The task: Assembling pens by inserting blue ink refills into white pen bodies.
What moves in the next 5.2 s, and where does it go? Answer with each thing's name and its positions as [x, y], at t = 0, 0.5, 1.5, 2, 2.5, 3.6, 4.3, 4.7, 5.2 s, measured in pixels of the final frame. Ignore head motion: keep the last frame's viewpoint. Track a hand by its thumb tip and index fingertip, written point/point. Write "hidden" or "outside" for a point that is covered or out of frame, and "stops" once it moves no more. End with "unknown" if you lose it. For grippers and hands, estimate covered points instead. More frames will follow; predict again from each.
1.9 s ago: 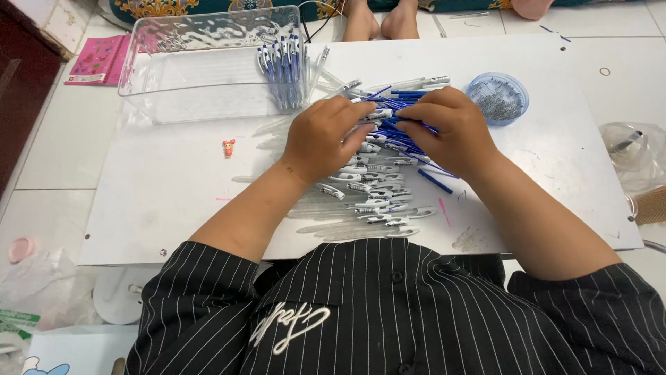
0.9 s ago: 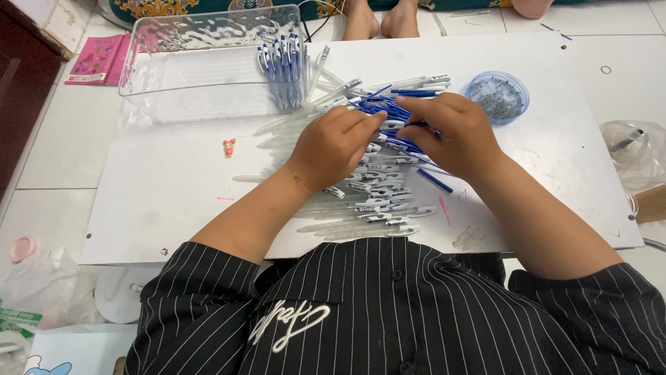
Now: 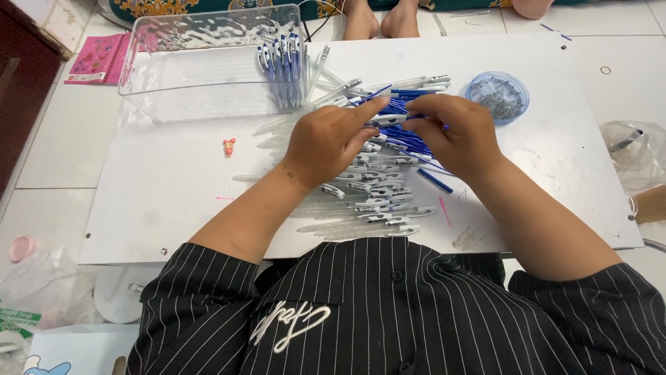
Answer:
white and clear pen body: [383, 121] [391, 121] [395, 129] [269, 32] hidden [252, 66] stops
white and clear pen body: hidden hidden hidden hidden hidden [345, 103] [355, 105] [339, 94] [352, 85]
left hand: [374, 128]/[386, 95] [377, 130]/[385, 111] [376, 132]/[379, 126] [273, 55]/[264, 24] [275, 17]/[267, 42] [331, 114]/[347, 103] [318, 111]/[338, 104] [321, 103]/[340, 87] [337, 98]/[336, 83]
right hand: [411, 118]/[407, 107] [413, 109]/[413, 120] [414, 104]/[420, 146] [475, 64]/[469, 59] [458, 79]/[467, 63] [489, 76]/[486, 72] [491, 102]/[486, 92] [504, 86]/[490, 82] [488, 104]/[486, 94]

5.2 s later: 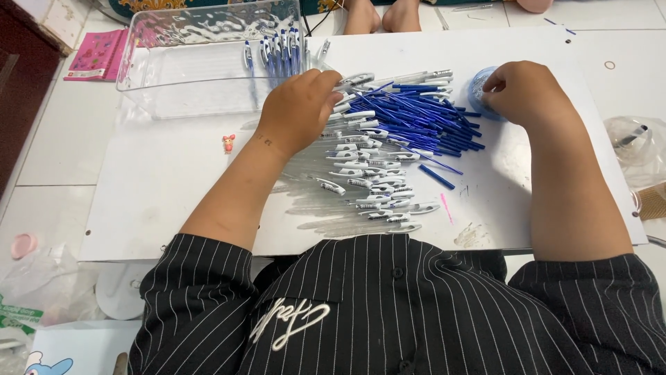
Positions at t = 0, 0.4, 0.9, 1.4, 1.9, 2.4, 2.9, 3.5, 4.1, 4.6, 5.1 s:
white and clear pen body: [352, 81] [352, 89] [353, 87] [353, 87] [354, 92] [356, 93] stops
left hand: [337, 95]/[336, 80] [337, 98]/[337, 84] [337, 97]/[339, 85] [337, 97]/[339, 83] [339, 100]/[338, 90] stops
right hand: [491, 100]/[488, 90] [500, 79]/[498, 78] [502, 95]/[495, 83] [512, 92]/[500, 78] [496, 93]/[502, 86] [501, 84]/[501, 77] [486, 91]/[502, 84] [502, 89]/[496, 81] [505, 87]/[501, 80] [505, 100]/[499, 89] [498, 93]/[500, 88]

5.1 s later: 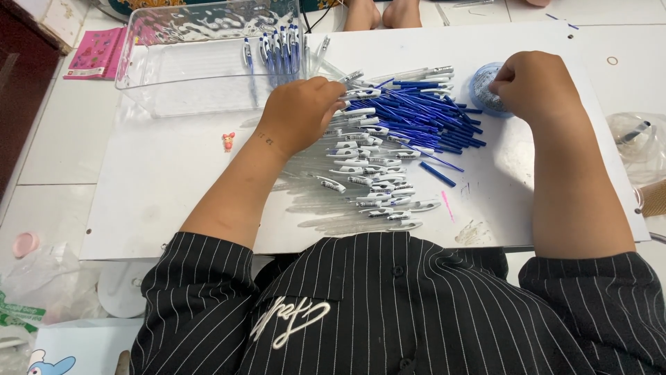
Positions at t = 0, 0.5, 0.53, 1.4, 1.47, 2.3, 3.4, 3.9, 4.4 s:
white and clear pen body: [357, 95] [357, 96] [357, 96] [356, 92] [356, 92] [356, 94] [356, 92] [356, 94] [354, 81]
right hand: [499, 89]/[501, 84] [480, 84]/[502, 85] [480, 82]/[501, 84] [490, 100]/[495, 91] [490, 99]/[495, 91] [490, 102]/[496, 94] [496, 97]/[493, 90] [520, 100]/[503, 87] [528, 92]/[508, 87]

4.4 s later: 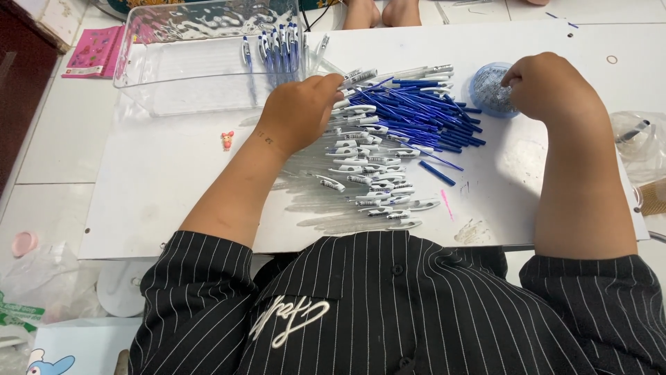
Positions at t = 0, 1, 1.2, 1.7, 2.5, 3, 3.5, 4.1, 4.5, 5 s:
white and clear pen body: [354, 79] [379, 106] [379, 106] [383, 116] [355, 72] [356, 73] [357, 77] [359, 78] [358, 77] [362, 83]
thin blue ink refill: hidden hidden hidden hidden [407, 86] [428, 55] [422, 62] [388, 65] hidden hidden
left hand: [336, 94]/[336, 80] [362, 111]/[371, 95] [363, 113]/[372, 99] [365, 118]/[375, 104] [341, 87]/[343, 75] [342, 88]/[344, 73] [343, 89]/[348, 74] [345, 91]/[349, 77] [343, 87]/[345, 77] [345, 94]/[349, 77]
right hand: [527, 91]/[507, 85] [419, 102]/[410, 101] [418, 101]/[411, 98] [408, 118]/[406, 104] [438, 88]/[433, 87] [476, 54]/[470, 52] [477, 51]/[467, 52] [440, 82]/[463, 19] [414, 118]/[410, 108] [428, 90]/[429, 85]

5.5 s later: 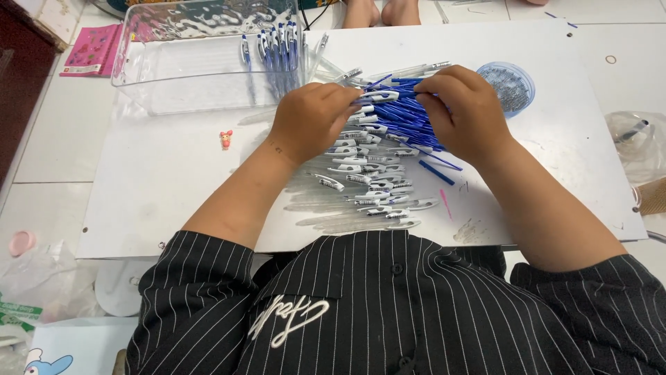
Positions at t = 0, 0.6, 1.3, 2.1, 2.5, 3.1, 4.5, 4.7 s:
white and clear pen body: [373, 97] [388, 111] [210, 22] [254, 26] [253, 34] [249, 54] stops
left hand: [352, 106]/[358, 93] [368, 111]/[383, 100] [234, 24]/[181, 26] [241, 41]/[212, 18] [243, 53]/[233, 42] [318, 87]/[315, 89] [338, 119]/[361, 103] [340, 118]/[357, 102]
right hand: [424, 96]/[421, 91] [417, 94]/[416, 129] [444, 72]/[444, 70] [444, 83]/[467, 45] [444, 87]/[444, 82] [448, 79]/[450, 80] [486, 72]/[492, 71] [491, 64]/[502, 64]

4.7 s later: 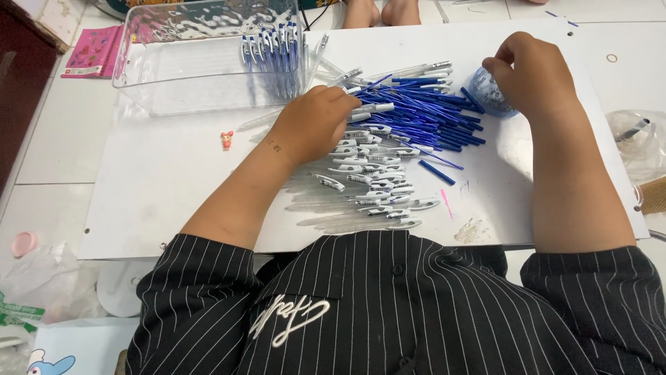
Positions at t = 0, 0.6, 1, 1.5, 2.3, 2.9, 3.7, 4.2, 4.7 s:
white and clear pen body: [367, 108] [365, 98] [367, 100] [369, 100] [366, 106] [366, 108] [371, 106] [381, 100] [387, 102]
left hand: [338, 118]/[355, 102] [333, 114]/[355, 91] [336, 112]/[356, 94] [333, 112]/[357, 95] [338, 112]/[356, 98] [336, 116]/[355, 103] [333, 115]/[359, 100] [342, 114]/[365, 93] [352, 112]/[372, 95]
right hand: [491, 63]/[501, 63] [499, 84]/[498, 67] [487, 84]/[500, 77] [504, 84]/[497, 72] [503, 81]/[505, 67] [501, 89]/[493, 77] [504, 91]/[490, 81] [492, 57]/[490, 48] [423, 99]/[420, 91]

